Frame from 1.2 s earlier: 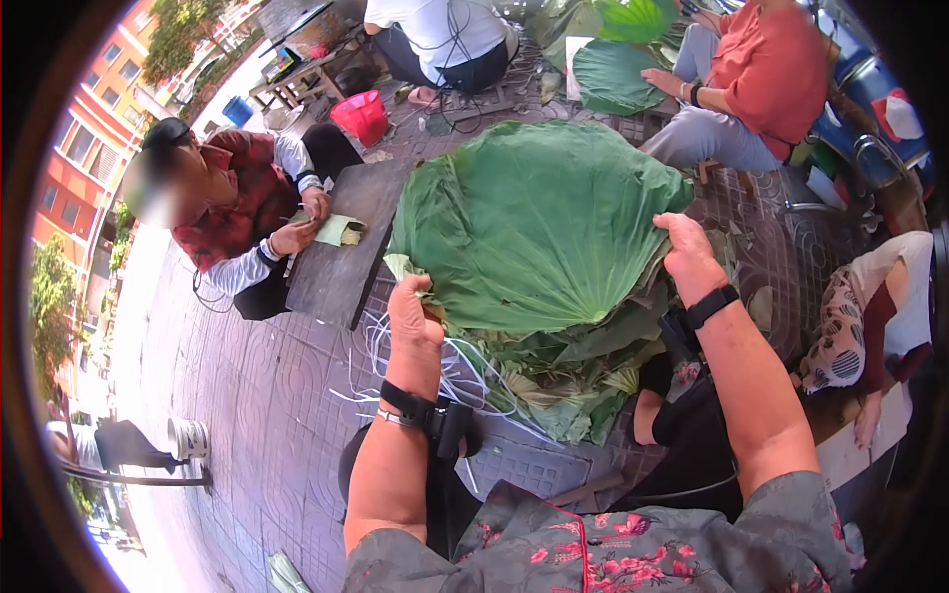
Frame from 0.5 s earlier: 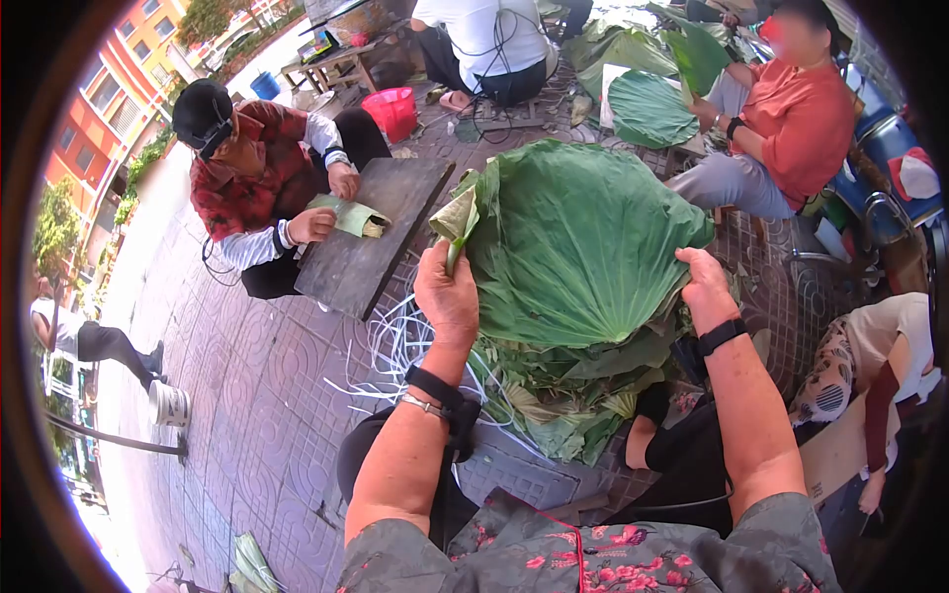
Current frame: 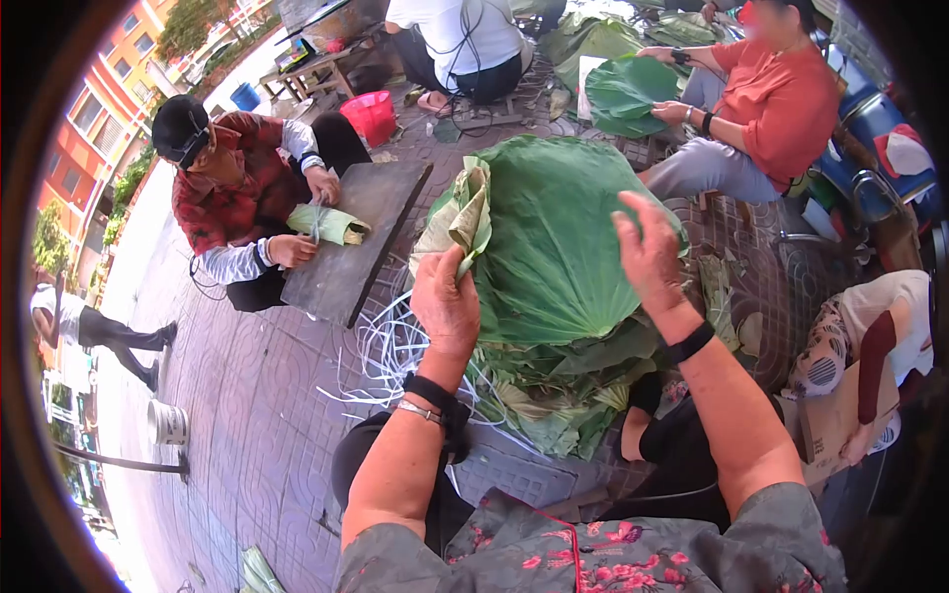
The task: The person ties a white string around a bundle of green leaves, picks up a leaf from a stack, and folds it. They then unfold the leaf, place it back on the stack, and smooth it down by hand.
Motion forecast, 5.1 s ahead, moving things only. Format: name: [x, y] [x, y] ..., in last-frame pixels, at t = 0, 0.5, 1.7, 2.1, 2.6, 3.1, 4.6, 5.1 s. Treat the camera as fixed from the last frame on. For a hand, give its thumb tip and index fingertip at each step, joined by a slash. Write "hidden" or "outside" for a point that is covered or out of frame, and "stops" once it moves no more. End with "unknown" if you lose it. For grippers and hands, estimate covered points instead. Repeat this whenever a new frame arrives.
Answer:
large green lotus leaf: [552, 240] [563, 235] [532, 239] [538, 243] [540, 239] [538, 238] [532, 241] [543, 231]
left hand: [464, 268]/[461, 247] [497, 283]/[507, 252] [432, 269]/[432, 272] [430, 249]/[384, 229] [484, 263]/[441, 248] [595, 330]/[569, 277] [580, 361]/[591, 309] [545, 321]/[537, 301]
right hand: [622, 214]/[630, 192] [537, 252]/[539, 251] [581, 249]/[609, 216] [582, 244]/[613, 207] [587, 244]/[617, 211] [573, 257]/[589, 224] [511, 206]/[522, 158] [584, 278]/[594, 266]

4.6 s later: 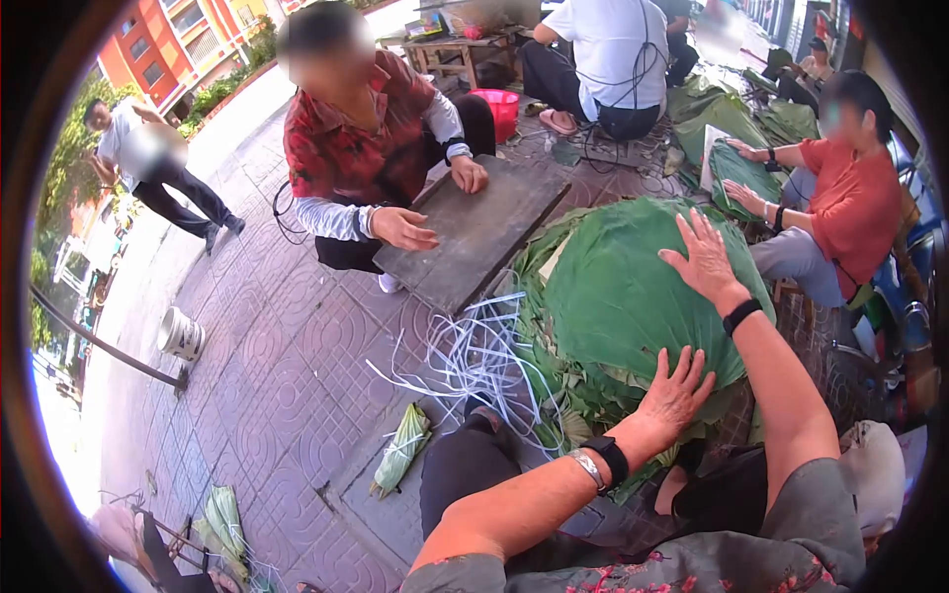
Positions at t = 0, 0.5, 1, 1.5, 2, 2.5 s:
left hand: [684, 412]/[711, 369] [690, 370]/[688, 350] [708, 436]/[714, 427] [655, 490]/[673, 463] [654, 482]/[676, 458] [643, 478]/[660, 453]
right hand: [663, 255]/[681, 215] [727, 341]/[732, 333] [776, 307]/[782, 301] [696, 324]/[698, 317] [764, 296]/[771, 292] [811, 395]/[808, 400]

